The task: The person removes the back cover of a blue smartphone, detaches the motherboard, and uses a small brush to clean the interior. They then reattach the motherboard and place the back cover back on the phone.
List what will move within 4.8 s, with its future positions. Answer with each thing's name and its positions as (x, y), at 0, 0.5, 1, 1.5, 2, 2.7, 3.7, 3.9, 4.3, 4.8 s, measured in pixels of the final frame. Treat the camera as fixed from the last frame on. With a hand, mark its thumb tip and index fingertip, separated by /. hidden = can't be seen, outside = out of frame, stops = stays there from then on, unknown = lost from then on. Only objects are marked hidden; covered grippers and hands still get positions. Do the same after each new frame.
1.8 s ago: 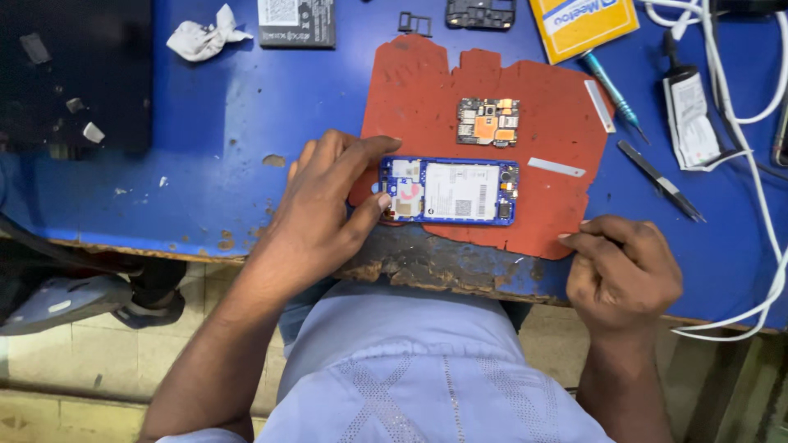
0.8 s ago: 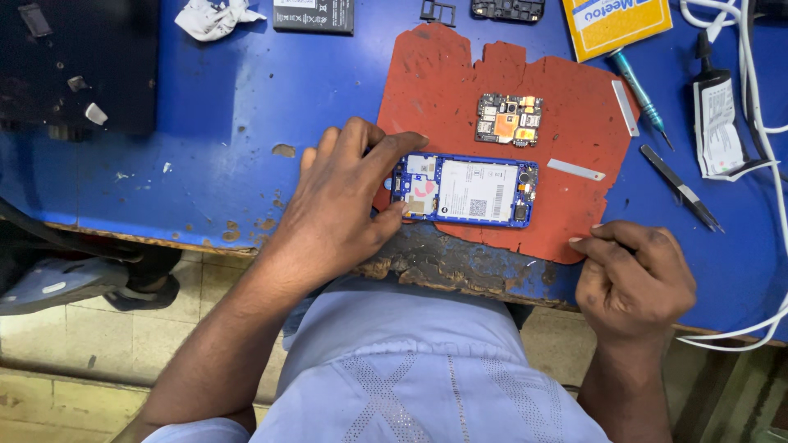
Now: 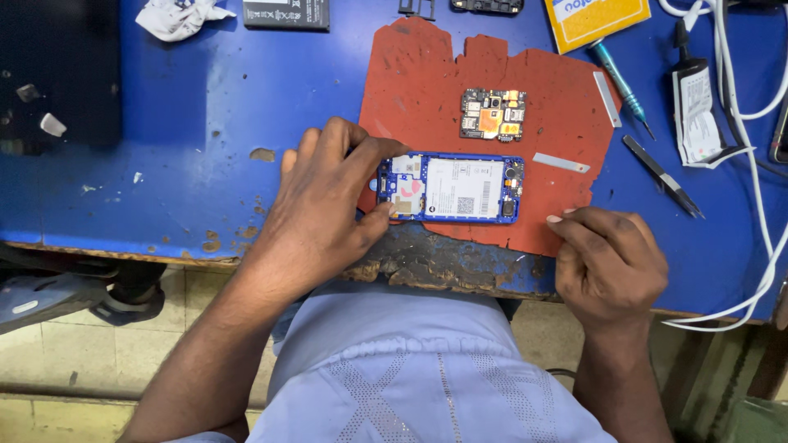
left hand: (390, 212)/(397, 151) (385, 212)/(397, 149) (385, 214)/(396, 146) (388, 215)/(395, 148) (382, 207)/(396, 148) (365, 197)/(394, 143) (376, 211)/(383, 144) (380, 211)/(387, 144) (384, 218)/(394, 147) (388, 216)/(404, 148)
right hand: (569, 221)/(559, 220) (487, 228)/(485, 185) (485, 234)/(486, 189) (486, 232)/(489, 190) (489, 234)/(491, 190) (489, 231)/(490, 190) (501, 249)/(502, 204) (498, 244)/(499, 200) (489, 236)/(492, 191) (495, 233)/(501, 194)

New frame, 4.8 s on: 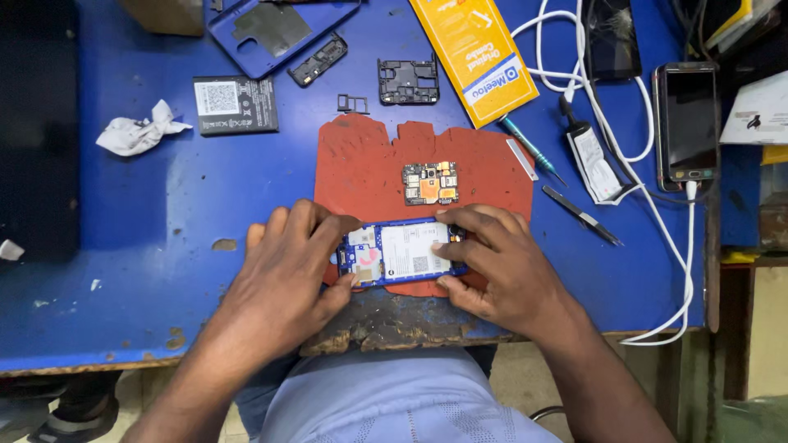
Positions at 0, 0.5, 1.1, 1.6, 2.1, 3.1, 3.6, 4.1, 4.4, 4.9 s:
blue smartphone body: (401, 251) (400, 252) (402, 253) (402, 253) (401, 252) (399, 255) (401, 261) (394, 242) (396, 245) (366, 259)
left hand: (349, 284)/(355, 223) (348, 282)/(356, 223) (350, 284)/(354, 225) (350, 284)/(354, 225) (345, 285)/(351, 224) (359, 307)/(358, 241) (361, 288)/(354, 228) (360, 254)/(323, 188) (364, 243)/(354, 205) (376, 255)/(343, 176)
right hand: (446, 285)/(443, 250) (436, 287)/(441, 253) (436, 288)/(440, 252) (436, 287)/(440, 253) (434, 287)/(437, 253) (431, 294)/(435, 256) (446, 266)/(434, 255) (432, 276)/(433, 261) (435, 279)/(426, 251) (396, 297)/(390, 283)

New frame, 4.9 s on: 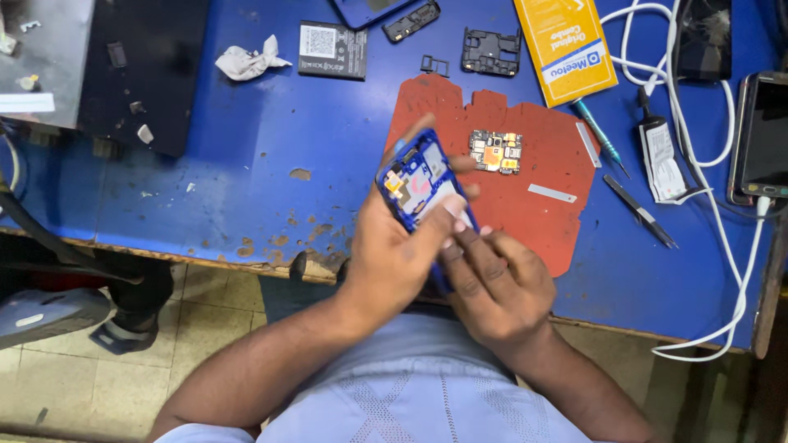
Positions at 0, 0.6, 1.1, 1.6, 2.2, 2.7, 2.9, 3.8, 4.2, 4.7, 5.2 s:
blue smartphone body: (433, 212) (436, 298) (438, 298) (465, 238) (455, 213) (461, 206) (465, 205) (471, 208) (474, 208) (474, 206) (470, 196)
left hand: (448, 205)/(426, 129) (463, 298)/(477, 300) (467, 294)/(477, 294) (496, 239)/(508, 220) (481, 213)/(492, 205) (485, 208)/(491, 203) (492, 207)/(498, 201) (494, 209)/(497, 202) (483, 208)/(489, 204) (487, 205)/(490, 199) (492, 190)/(505, 182)
right hand: (451, 257)/(452, 238) (469, 252)/(471, 228) (461, 255)/(462, 233) (501, 181)/(508, 161) (482, 169)/(479, 127) (486, 159)/(482, 127) (495, 159)/(493, 127) (502, 169)/(499, 124) (503, 174)/(499, 128) (502, 170)/(501, 128) (535, 136)/(549, 95)

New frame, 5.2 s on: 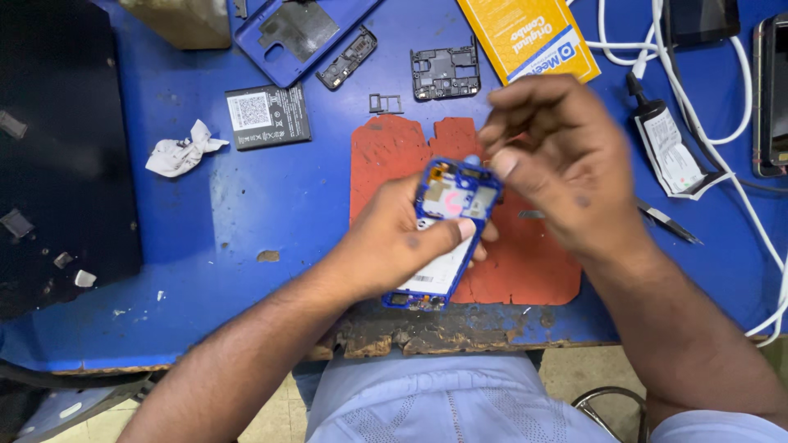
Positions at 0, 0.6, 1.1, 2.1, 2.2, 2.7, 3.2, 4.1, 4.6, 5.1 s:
blue smartphone body: (442, 234) (420, 201) (410, 193) (399, 190) (404, 193) (424, 216) (426, 220) (430, 228) (430, 227) (435, 217)
phone motherboard with copper patches: (458, 180) (458, 180) (458, 180) (476, 194) (478, 194) (459, 164) (448, 176) (448, 182) (448, 181) (442, 172)
left hand: (464, 224)/(480, 209) (439, 179)/(443, 166) (430, 174)/(446, 133) (420, 165)/(428, 145) (410, 163)/(429, 147) (441, 210)/(460, 137) (440, 219)/(465, 145) (445, 220)/(461, 166) (454, 197)/(473, 163) (442, 181)/(455, 161)
right hand: (496, 163)/(504, 114) (467, 181)/(459, 170) (481, 168)/(492, 149) (494, 224)/(474, 172) (499, 221)/(485, 170) (481, 196)/(490, 155) (459, 206)/(452, 165) (457, 209)/(440, 177) (461, 224)/(453, 174) (490, 180)/(480, 151)

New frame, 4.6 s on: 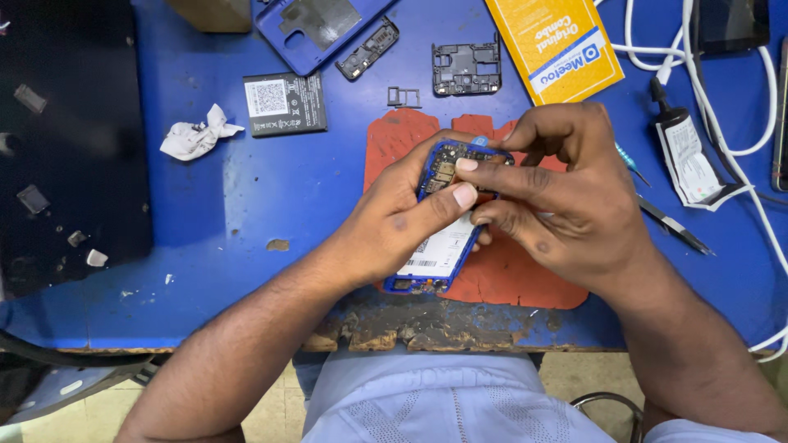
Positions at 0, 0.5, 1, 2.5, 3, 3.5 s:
phone motherboard with copper patches: (463, 174) (459, 164) (455, 169) (446, 179) (446, 175) (447, 168)
left hand: (470, 189)/(490, 155) (458, 172)/(472, 153) (468, 181)/(472, 161) (476, 193)/(471, 159) (475, 189)/(466, 160) (474, 181)/(468, 149)
right hand: (475, 217)/(470, 166) (507, 173)/(498, 144) (493, 181)/(496, 147) (488, 196)/(496, 165) (494, 187)/(504, 164) (494, 180)/(499, 157)

